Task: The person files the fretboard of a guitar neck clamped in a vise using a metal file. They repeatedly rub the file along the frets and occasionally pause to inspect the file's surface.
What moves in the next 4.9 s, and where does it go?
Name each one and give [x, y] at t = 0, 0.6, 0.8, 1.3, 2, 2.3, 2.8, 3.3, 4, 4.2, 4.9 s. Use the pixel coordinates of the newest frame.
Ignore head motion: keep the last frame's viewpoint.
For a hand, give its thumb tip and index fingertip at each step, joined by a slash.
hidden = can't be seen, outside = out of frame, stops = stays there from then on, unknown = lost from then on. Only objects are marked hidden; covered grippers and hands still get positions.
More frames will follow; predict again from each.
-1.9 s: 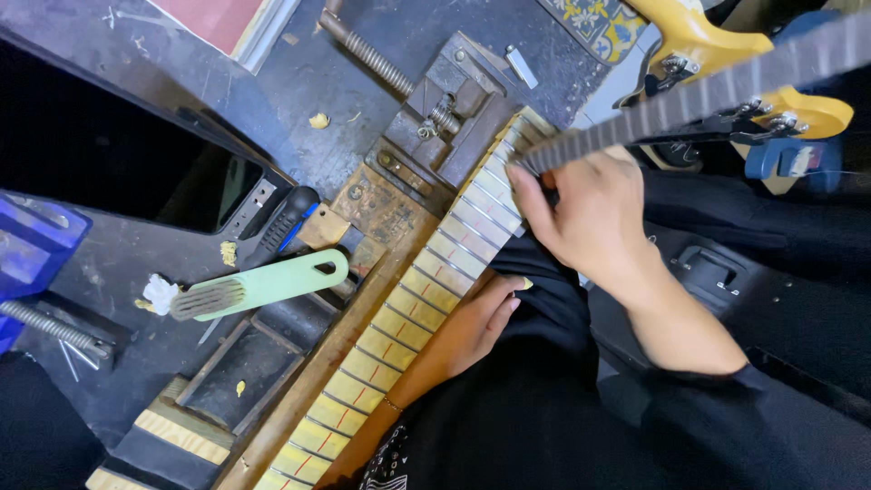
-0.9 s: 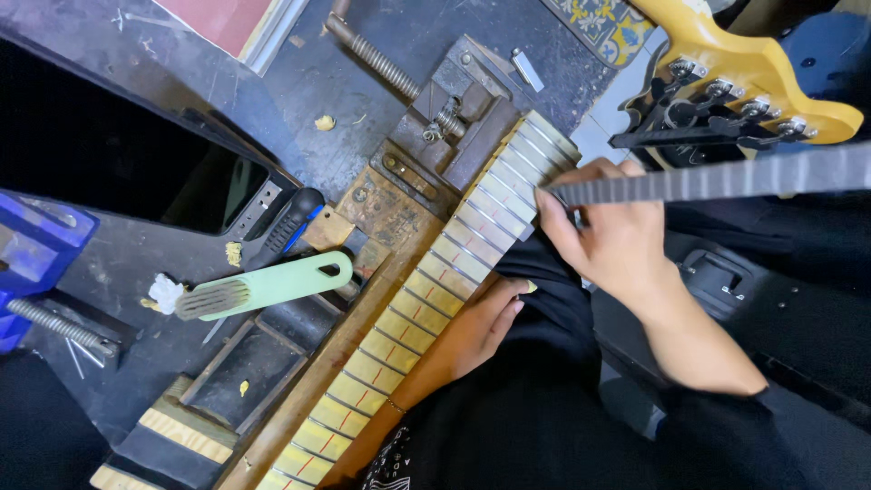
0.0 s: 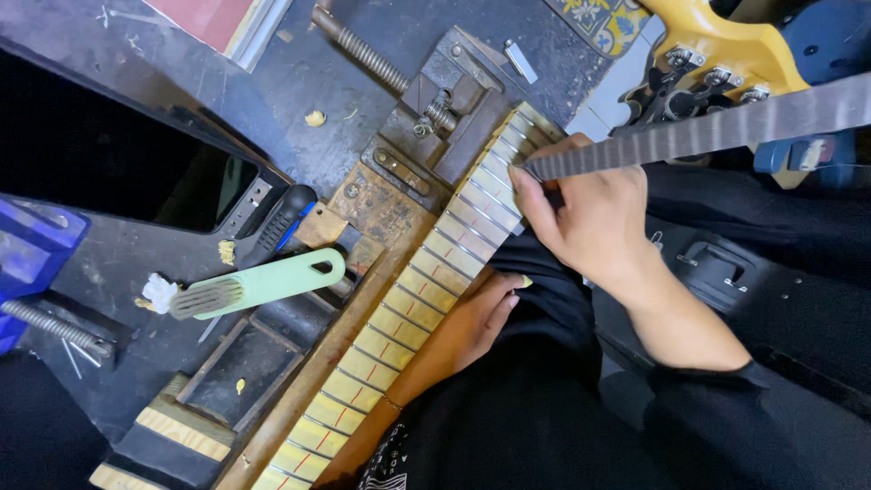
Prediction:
long dark gray abrasive file strip: [701, 135] [711, 164] [706, 139] [696, 81] [714, 86] [570, 58] [596, 61] [659, 66] [725, 205] [706, 116] [724, 168]
right hand: [520, 176]/[534, 177] [532, 185]/[550, 185] [518, 182]/[539, 185] [501, 170]/[540, 185] [510, 182]/[559, 200] [487, 152]/[534, 170] [488, 156]/[534, 173] [502, 164]/[546, 183] [544, 195]/[557, 192] [507, 167]/[522, 166] [546, 195]/[553, 188]

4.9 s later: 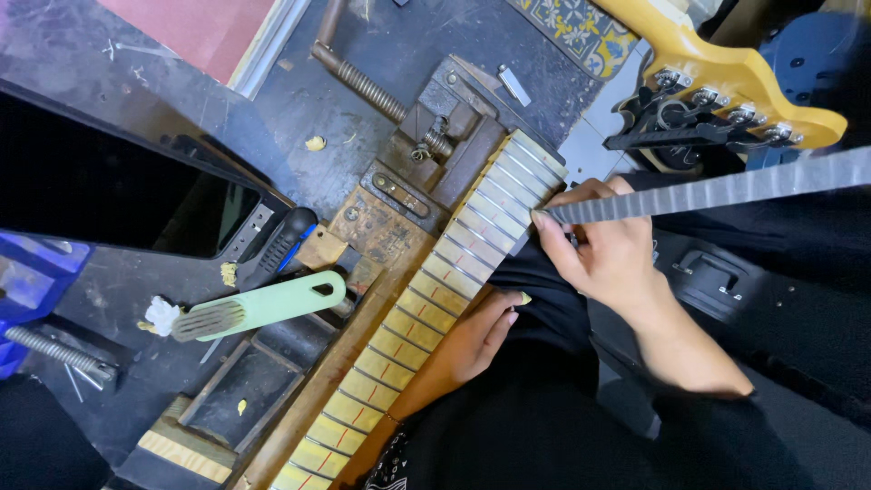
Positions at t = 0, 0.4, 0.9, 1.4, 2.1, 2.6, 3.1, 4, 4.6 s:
long dark gray abrasive file strip: [710, 192] [705, 188] [705, 175] [705, 128] [706, 174] [681, 94] [665, 81] [698, 130] [713, 193]
right hand: [540, 216]/[546, 209] [533, 213]/[541, 208] [538, 223]/[557, 224] [526, 213]/[563, 232] [506, 205]/[531, 212] [482, 186]/[528, 200] [484, 184]/[530, 207] [503, 199]/[542, 215] [540, 217]/[548, 215]

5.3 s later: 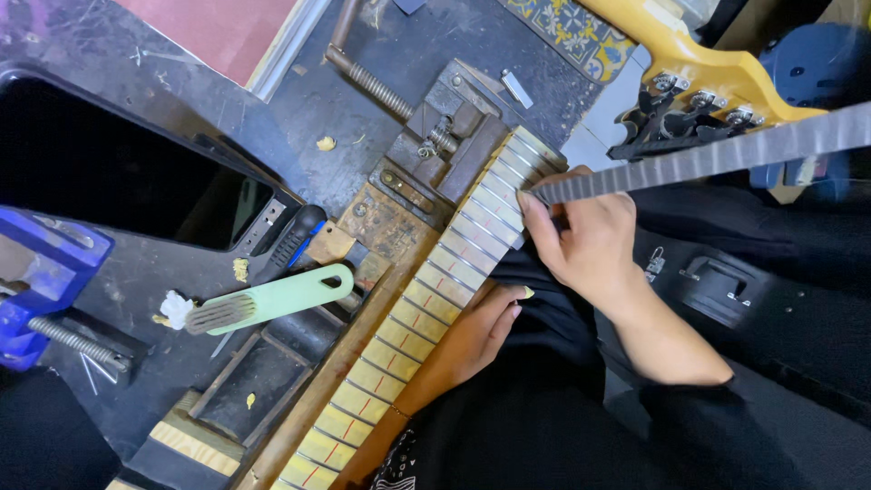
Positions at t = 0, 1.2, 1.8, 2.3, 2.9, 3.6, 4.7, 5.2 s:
long dark gray abrasive file strip: [705, 161] [661, 80] [699, 102] [653, 52] [681, 98] [642, 41] [712, 157] [705, 264]
left hand: [517, 308]/[532, 289] [520, 311]/[531, 294] [522, 313]/[535, 298] [518, 312]/[531, 294] [520, 311]/[531, 298] [516, 313]/[530, 295] [518, 311]/[536, 294] [535, 306]/[540, 290]
right hand: [522, 201]/[534, 194] [499, 185]/[539, 205] [516, 199]/[558, 217] [491, 173]/[541, 194] [517, 194]/[563, 211] [488, 171]/[542, 192] [536, 212]/[563, 221] [549, 288]/[548, 287]

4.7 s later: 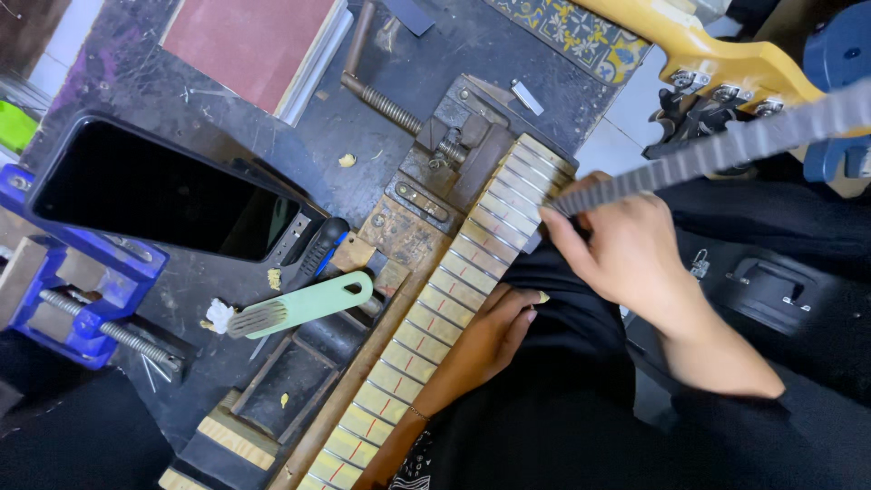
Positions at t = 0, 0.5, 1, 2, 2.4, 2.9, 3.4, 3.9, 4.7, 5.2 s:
long dark gray abrasive file strip: [714, 151] [718, 260] [731, 289] [742, 314] [743, 251] [692, 228] [682, 243] [632, 266] [672, 295] [660, 304]
left hand: [529, 313]/[547, 296] [545, 307]/[550, 292] [580, 326]/[582, 323] [572, 316]/[556, 300] [547, 304]/[549, 287] [540, 296]/[553, 283] [529, 287]/[542, 272] [538, 309]/[553, 292] [548, 306]/[559, 295] [541, 302]/[552, 293]
right hand: [539, 215]/[568, 222] [557, 289]/[556, 288] [571, 321]/[571, 312] [580, 330]/[578, 320] [562, 219]/[561, 213] [547, 208]/[546, 203] [546, 207]/[544, 201] [493, 176]/[495, 175] [540, 206]/[537, 197] [547, 213]/[543, 204]

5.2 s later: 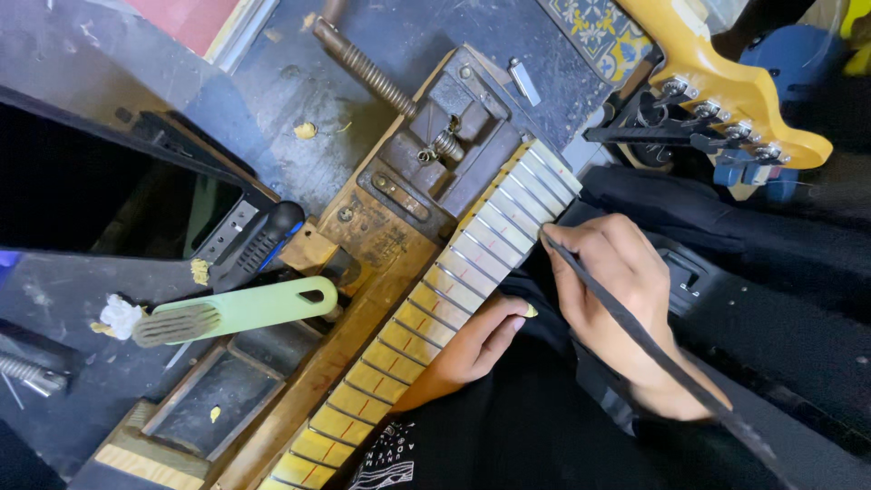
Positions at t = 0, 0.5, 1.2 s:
long dark gray abrasive file strip: [667, 363] [639, 380] [613, 315]
right hand: [554, 242]/[551, 232] [554, 244]/[546, 238] [514, 194]/[508, 193]

